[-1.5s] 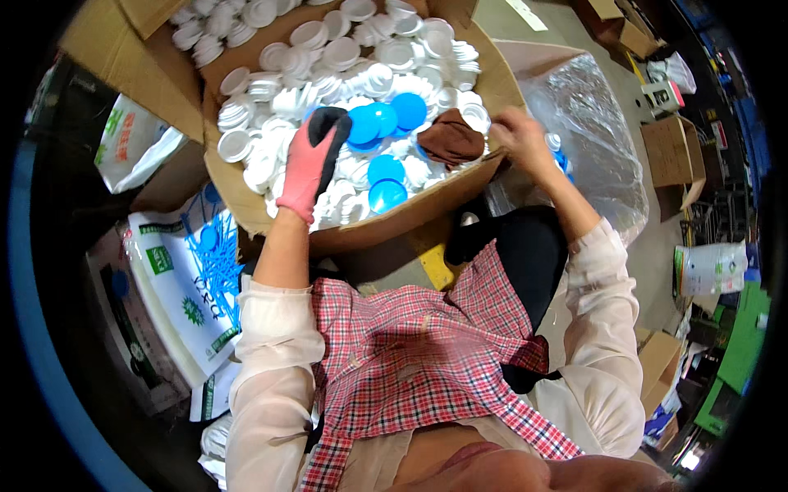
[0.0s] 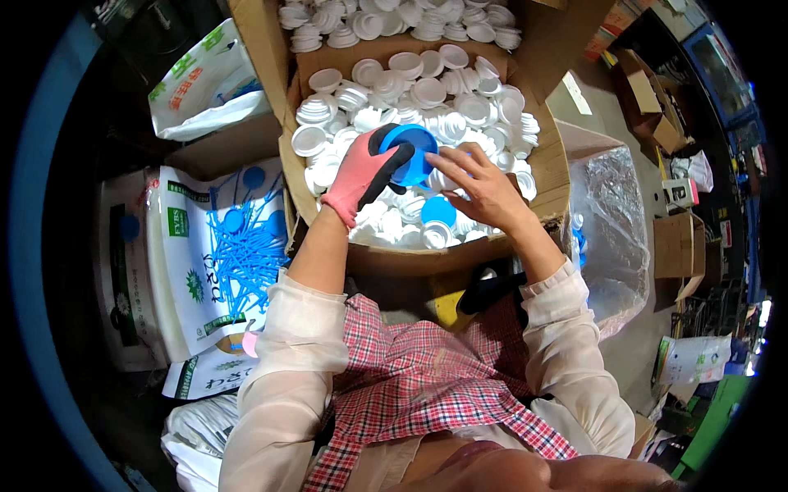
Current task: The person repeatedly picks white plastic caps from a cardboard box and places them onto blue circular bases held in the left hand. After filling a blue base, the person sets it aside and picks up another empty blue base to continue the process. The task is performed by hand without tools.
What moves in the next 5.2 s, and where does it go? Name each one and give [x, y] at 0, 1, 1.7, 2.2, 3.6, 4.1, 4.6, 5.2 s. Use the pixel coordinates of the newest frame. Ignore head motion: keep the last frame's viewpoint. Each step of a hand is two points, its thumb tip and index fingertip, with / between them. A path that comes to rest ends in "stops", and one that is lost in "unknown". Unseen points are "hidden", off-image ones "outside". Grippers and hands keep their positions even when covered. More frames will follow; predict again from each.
blue plastic lid: [408, 155] [398, 132] [430, 154] [434, 154] [473, 150] [582, 294] hidden hidden
white plastic cap: hidden [478, 153] [450, 160] [448, 162] [460, 158] [579, 300] hidden hidden
blue plastic lid: [438, 212] [438, 212] [438, 212] [438, 212] [438, 212] [438, 212] [438, 212] [430, 173]
left hand: [409, 143]/[405, 130] [346, 114]/[403, 104] [403, 140]/[439, 128] [406, 139]/[444, 130] [449, 161]/[449, 144] [436, 156]/[440, 150] [425, 147]/[428, 143] [396, 130]/[396, 126]
right hand: [452, 194]/[434, 156] [489, 163]/[478, 142] [445, 193]/[462, 136] [446, 195]/[457, 139] [482, 144]/[471, 133] [575, 292]/[586, 285] [524, 207]/[524, 197] [444, 182]/[457, 173]

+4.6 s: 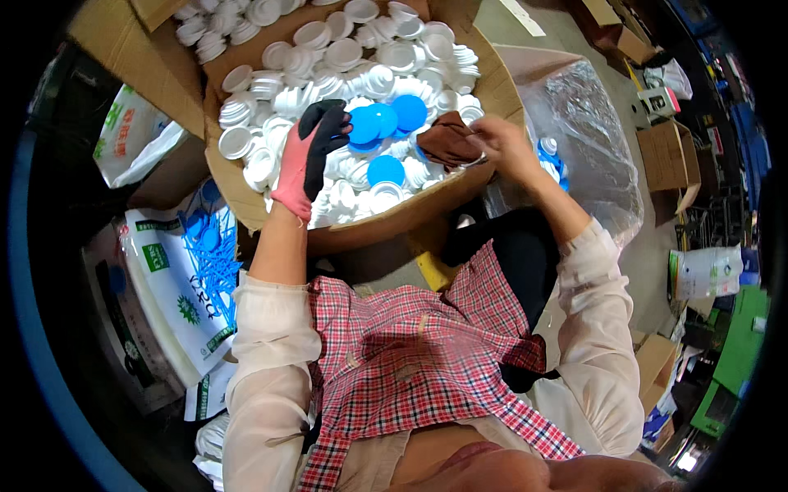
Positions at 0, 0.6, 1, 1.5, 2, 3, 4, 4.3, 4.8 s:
blue plastic lid: [385, 171] [361, 134] [301, 143] [300, 123] [317, 129] [325, 132] [349, 123] [387, 121] [369, 111]
white plastic cap: hidden hidden [310, 121] [395, 82] [384, 136] [351, 130] [368, 134] [394, 136] [372, 121]
left hand: [333, 112]/[342, 106] [298, 105]/[306, 100] [313, 121]/[304, 86] [244, 106]/[307, 80] [261, 105]/[325, 88] [303, 116]/[341, 88] [376, 152]/[355, 92] [384, 157]/[364, 122] [355, 118]/[367, 123]
right hand: [475, 145]/[474, 134] [379, 140]/[392, 127] [328, 162]/[331, 112] [424, 90]/[401, 47] [412, 161]/[377, 142] [359, 164]/[356, 104] [377, 122]/[371, 91] [412, 82]/[401, 114] [397, 80]/[374, 94]

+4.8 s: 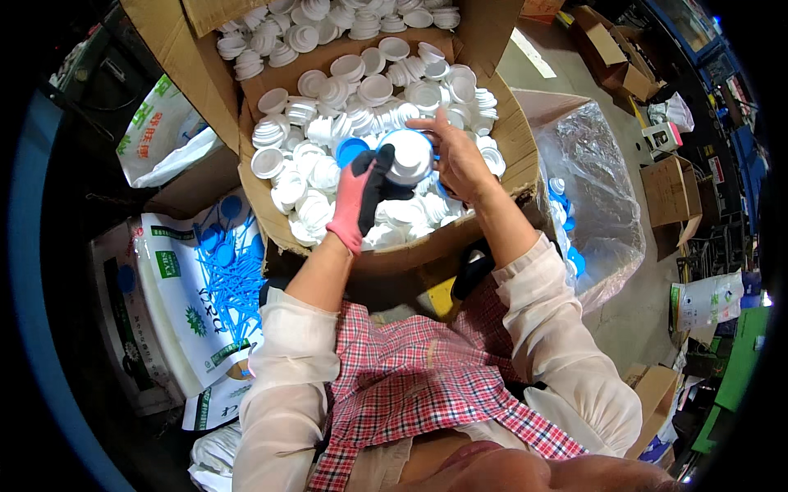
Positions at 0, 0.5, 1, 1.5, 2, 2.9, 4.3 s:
blue plastic lid: [405, 148] [591, 242] hidden hidden hidden hidden hidden
white plastic cap: [406, 157] [588, 237] hidden hidden hidden hidden hidden
blue plastic lid: hidden [389, 159] [389, 159] [394, 160] [356, 142] [364, 146] [400, 160]
white plastic cap: hidden hidden hidden hidden hidden [444, 131] [414, 170]
left hand: [393, 153]/[400, 159] [385, 156]/[393, 153] [366, 145]/[374, 143] [340, 136]/[347, 137] [347, 160]/[335, 137] [321, 130]/[367, 113] [416, 182]/[401, 129]
right hand: [432, 122]/[408, 132] [583, 240]/[594, 222] [538, 188]/[539, 175] [394, 207]/[400, 188] [382, 156]/[378, 152] [438, 150]/[442, 107] [430, 129]/[415, 136]

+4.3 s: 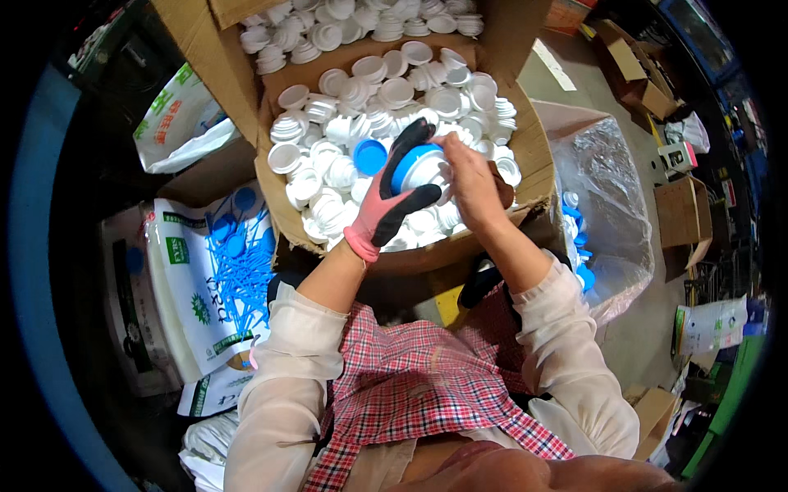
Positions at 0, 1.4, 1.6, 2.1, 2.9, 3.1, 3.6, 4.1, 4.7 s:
blue plastic lid: hidden [421, 165] [421, 165] [396, 123] [340, 130] [336, 124] [347, 135] [362, 146] [391, 152]
white plastic cap: hidden hidden hidden hidden hidden hidden [436, 153] [451, 145] [447, 150]
left hand: [430, 188]/[417, 134] [389, 153]/[393, 150] [365, 142]/[373, 137] [361, 139]/[368, 134] [306, 133]/[324, 104] [297, 120]/[327, 101] [294, 123]/[346, 104] [312, 125]/[371, 108] [350, 139]/[387, 119]
right hand: [447, 137]/[431, 142] [580, 240]/[590, 232] [473, 177]/[470, 157] [383, 161]/[384, 102] [384, 195]/[363, 183] [374, 198]/[357, 192] [460, 175]/[437, 121] [475, 156]/[459, 120] [437, 182]/[442, 127]

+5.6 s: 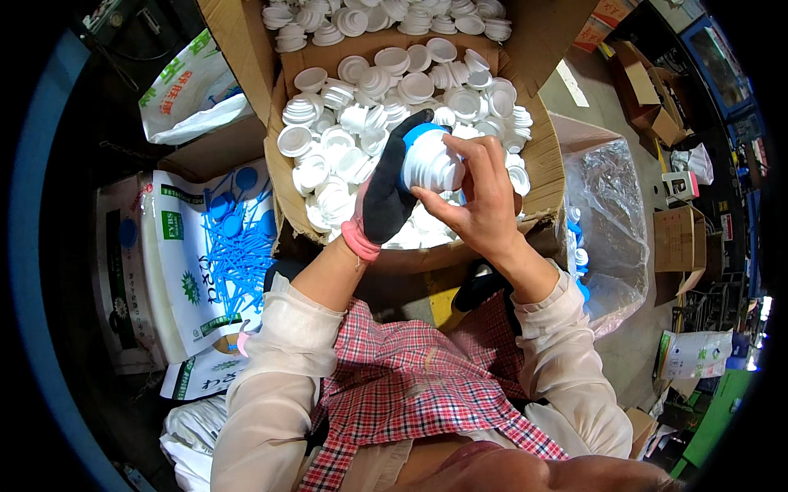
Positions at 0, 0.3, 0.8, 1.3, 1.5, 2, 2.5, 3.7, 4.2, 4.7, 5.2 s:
blue plastic lid: [421, 145] [438, 158] [456, 161] hidden hidden hidden hidden hidden hidden hidden hidden
white plastic cap: [433, 164] [448, 173] [456, 173] hidden hidden hidden hidden hidden hidden hidden hidden
blue plastic lid: [462, 160] [462, 160] [462, 160] [462, 160] [462, 160] [463, 160] [373, 131] [412, 147] [420, 152] [425, 152] [452, 167]
white plastic cap: hidden hidden hidden hidden hidden hidden hidden [468, 163] [435, 164] [437, 167] [455, 180]
left hand: [421, 168]/[426, 124] [444, 190]/[436, 132] [431, 182]/[416, 152] [415, 153]/[421, 143] [413, 155]/[418, 148] [401, 136]/[409, 135] [334, 106]/[384, 109] [398, 144]/[414, 119] [436, 181]/[428, 130] [441, 179]/[438, 129] [441, 194]/[434, 158]
right hand: [425, 193]/[449, 141] [461, 146]/[456, 137] [475, 128]/[460, 147] [575, 276]/[587, 260] [574, 285]/[585, 276] [474, 166]/[487, 149] [467, 118]/[474, 110] [461, 200]/[471, 139] [442, 195]/[449, 146] [445, 186]/[460, 135] [485, 124]/[465, 161]

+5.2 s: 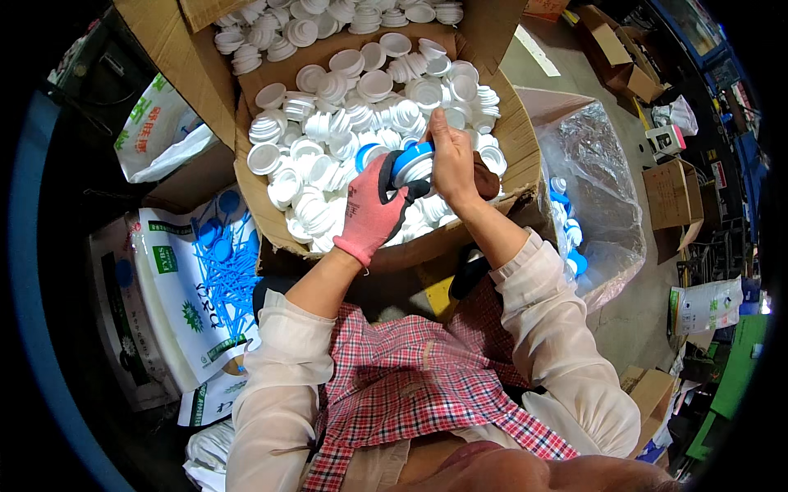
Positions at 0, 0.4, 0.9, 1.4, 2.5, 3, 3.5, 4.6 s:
blue plastic lid: [411, 160] [389, 144] [611, 212] hidden hidden hidden hidden hidden
white plastic cap: [419, 172] [393, 152] [599, 215] hidden hidden hidden hidden hidden
blue plastic lid: hidden hidden [430, 157] [430, 157] [341, 135] [361, 144] [374, 150] [412, 154]
white plastic cap: hidden hidden hidden hidden hidden [425, 130] [392, 155] [419, 166]
left hand: [406, 189]/[394, 154] [379, 150]/[390, 149] [365, 148]/[378, 144] [353, 141]/[362, 135] [290, 118]/[337, 105] [311, 129]/[354, 107] [391, 171]/[377, 128] [404, 181]/[385, 150]
right hand: [439, 111]/[427, 151] [429, 116]/[406, 127] [590, 210]/[603, 207] [569, 194]/[574, 187] [392, 153]/[400, 149] [415, 163]/[422, 112] [391, 189]/[400, 133] [434, 112]/[419, 141]

